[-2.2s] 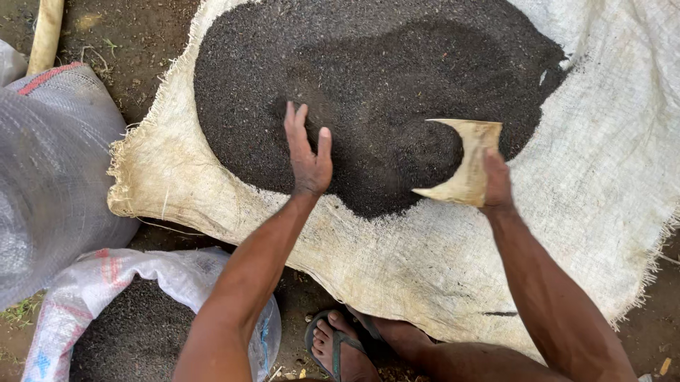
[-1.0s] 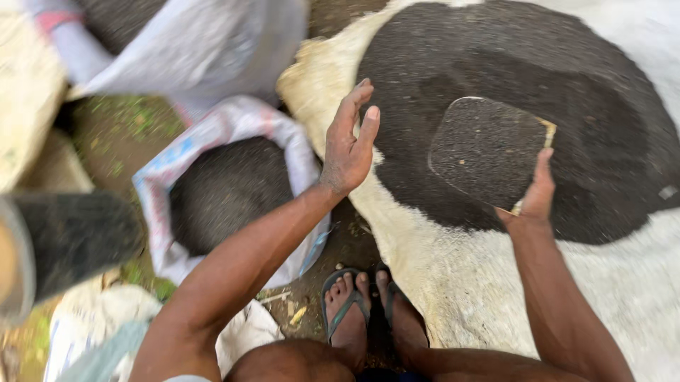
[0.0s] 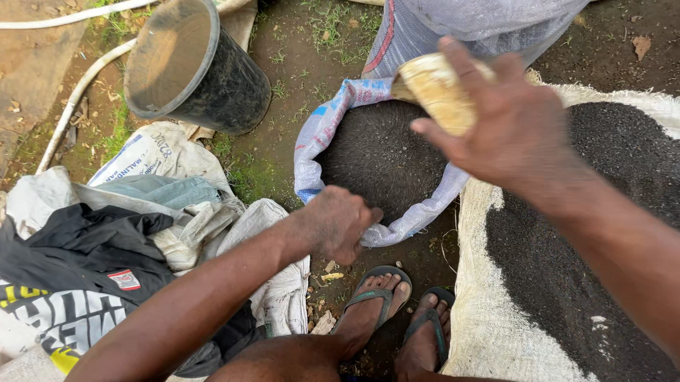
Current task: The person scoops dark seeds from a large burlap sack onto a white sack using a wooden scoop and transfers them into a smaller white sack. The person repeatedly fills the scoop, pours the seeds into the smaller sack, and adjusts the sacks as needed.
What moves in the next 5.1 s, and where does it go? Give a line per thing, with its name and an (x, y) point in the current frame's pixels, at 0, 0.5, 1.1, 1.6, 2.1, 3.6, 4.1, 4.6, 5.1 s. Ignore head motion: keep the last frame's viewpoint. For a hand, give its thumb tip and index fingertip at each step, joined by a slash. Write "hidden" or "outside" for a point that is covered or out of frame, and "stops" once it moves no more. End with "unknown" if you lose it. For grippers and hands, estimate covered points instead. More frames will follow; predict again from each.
cream-colored scoop: (441, 90) (526, 290) (533, 296) (533, 296) (533, 296) (582, 327) outside outside outside
small white woven sack with red and blue print: (380, 159) (388, 167) (376, 164) (368, 166) (382, 150) (376, 138) stops
left hand: (351, 242)/(359, 222) (324, 151)/(307, 149) (307, 117)/(300, 130) (265, 93)/(272, 105) (309, 78)/(262, 48) (542, 119)/(587, 74) outside outside outside
right hand: (426, 133)/(460, 48) (493, 169)/(506, 169) (452, 122)/(449, 123) (474, 114)/(471, 123) (487, 99)/(501, 84) (587, 301)/(565, 258) outside outside outside

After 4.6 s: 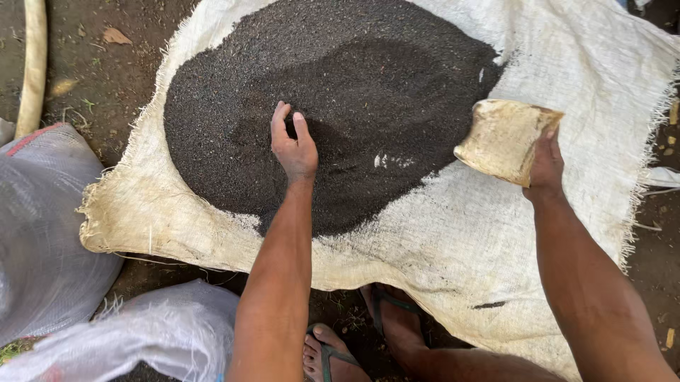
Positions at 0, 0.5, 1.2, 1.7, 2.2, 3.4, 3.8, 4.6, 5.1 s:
cream-colored scoop: (507, 141) (468, 119) (368, 150) (332, 155) (115, 334) (131, 262) (425, 121) (328, 127) (324, 148)
left hand: (296, 115)/(286, 104) (303, 106)/(287, 86) (340, 141)/(330, 117) (252, 165)/(231, 142) outside (252, 374)/(246, 355) (251, 170)/(232, 162) (235, 161)/(220, 154) (273, 148)/(250, 130)
right hand: (546, 131)/(545, 121) (486, 101)/(473, 94) (388, 127)/(366, 129) (376, 120)/(346, 122) (169, 203)/(145, 218) (186, 162)/(166, 111) (456, 100)/(450, 85) (332, 112)/(327, 100) (348, 120)/(329, 124)

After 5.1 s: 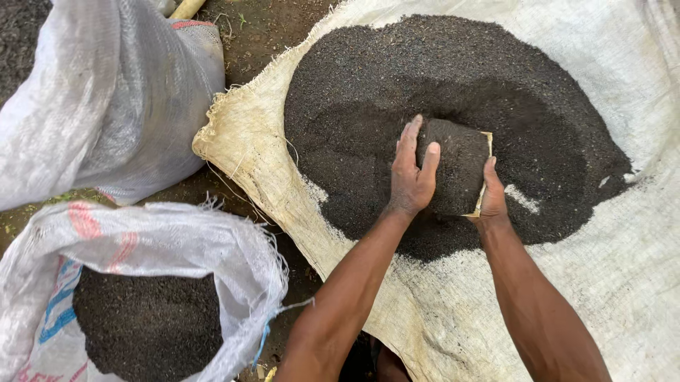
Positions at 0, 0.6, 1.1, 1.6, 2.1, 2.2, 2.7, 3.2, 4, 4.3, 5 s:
cream-colored scoop: (457, 168) (468, 168) (360, 180) (98, 322) outside (40, 374) (552, 196) (546, 172) (446, 163) (465, 172) (416, 192)
small white woven sack with red and blue print: (143, 297) (143, 297) (143, 297) (175, 289) (158, 307) (149, 289) stops
left hand: (433, 145)/(416, 117) (422, 177)/(387, 144) outside/(108, 367) outside outside outside (415, 178)/(397, 164) (360, 119)/(343, 105) (430, 143)/(415, 121) (438, 134)/(413, 108) (184, 296)/(161, 245)
right hand: (493, 156)/(466, 149) (524, 167)/(483, 150) (421, 161)/(368, 144) (68, 286)/(74, 266) outside outside/(39, 279) (595, 196)/(605, 177) (573, 167)/(574, 150) (474, 151)/(454, 145) (506, 165)/(478, 156) (478, 174)/(439, 158)

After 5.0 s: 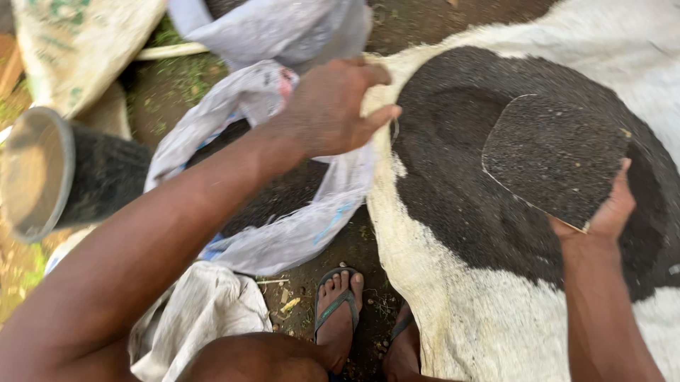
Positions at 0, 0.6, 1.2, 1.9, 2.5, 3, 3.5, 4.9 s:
cream-colored scoop: (555, 159) (283, 127) (422, 94) outside outside (580, 189) (595, 201) (266, 136)
small white woven sack with red and blue print: (266, 175) (282, 169) (260, 166) (260, 166) (260, 166) (260, 166) (260, 166) (278, 182)
left hand: (402, 113)/(389, 82) (286, 271)/(299, 249) (315, 261)/(314, 203) (511, 118)/(497, 105) (527, 126)/(522, 109) (542, 145)/(526, 139) (629, 142)/(617, 112) (292, 299)/(312, 258)
right hand: (629, 157)/(594, 137) (294, 75)/(302, 69) (458, 80)/(472, 34) outside outside (613, 189)/(613, 177) (638, 211)/(611, 191) (250, 152)/(258, 81)

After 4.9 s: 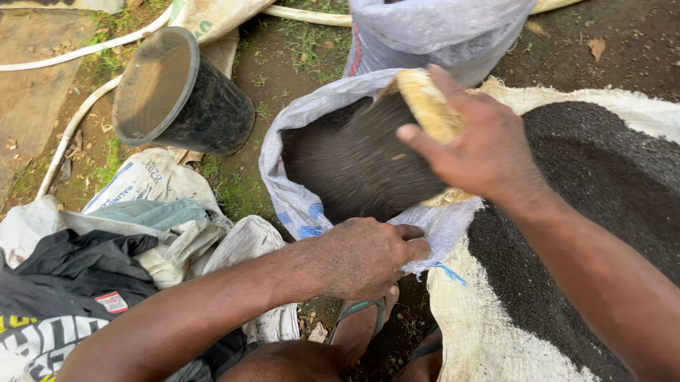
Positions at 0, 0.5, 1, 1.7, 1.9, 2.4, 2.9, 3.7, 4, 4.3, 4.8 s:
cream-colored scoop: (425, 127) outside outside outside (608, 353) (648, 355) (678, 265) (459, 129) (630, 286) outside (578, 371)
small white woven sack with red and blue print: (361, 170) (356, 168) (356, 168) (356, 168) (356, 168) (356, 168) (356, 168) (360, 183) (362, 180) (366, 173) (370, 172)
left hand: (388, 283)/(417, 254) (544, 302)/(522, 243) (617, 242)/(593, 223) (604, 276)/(597, 252) (614, 287)/(604, 263) outside outside/(610, 131) (339, 108)/(335, 126) (438, 112)/(420, 72) (373, 118)/(345, 49) (281, 142)/(279, 143)
right hand: (409, 136)/(440, 75) outside outside outside (637, 361)/(652, 360) outside/(670, 349) outside (449, 154)/(488, 61) (654, 269)/(675, 233) (583, 300)/(600, 271) (452, 150)/(450, 148)

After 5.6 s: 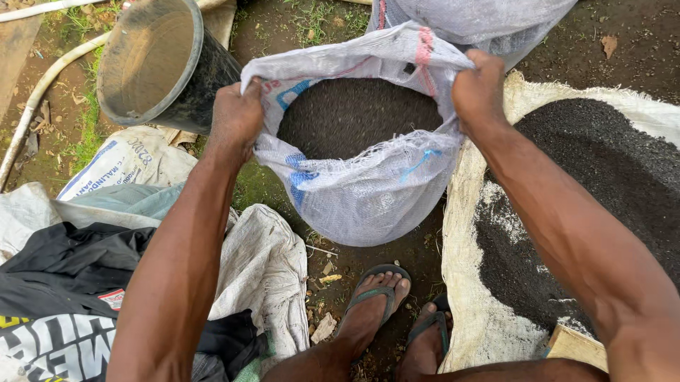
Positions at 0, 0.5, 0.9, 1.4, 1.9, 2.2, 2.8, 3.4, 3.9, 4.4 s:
small white woven sack with red and blue print: (359, 133) (350, 140) (368, 164) (370, 166) (369, 173) (368, 180) (364, 131) (376, 143) stops
large flat cream burlap sack: (568, 228) (568, 228) (568, 228) (568, 228) (568, 228) (568, 228) (568, 228) (568, 228) (581, 329) (608, 355)
left hand: (258, 81)/(271, 96) (307, 208)/(279, 99) (317, 246)/(318, 243) (300, 247)/(316, 244) (315, 130)/(303, 115) (299, 100)/(294, 106) (295, 13)/(275, 25) outside (614, 249)/(620, 232) (624, 275)/(609, 254)
right hand: (463, 69)/(450, 59) (413, 190)/(428, 78) (392, 255)/(400, 256) (409, 260)/(432, 259) (456, 161)/(480, 126) (479, 131)/(472, 144) (485, 81)/(489, 77) (558, 263)/(573, 255) (561, 339)/(565, 342) outside

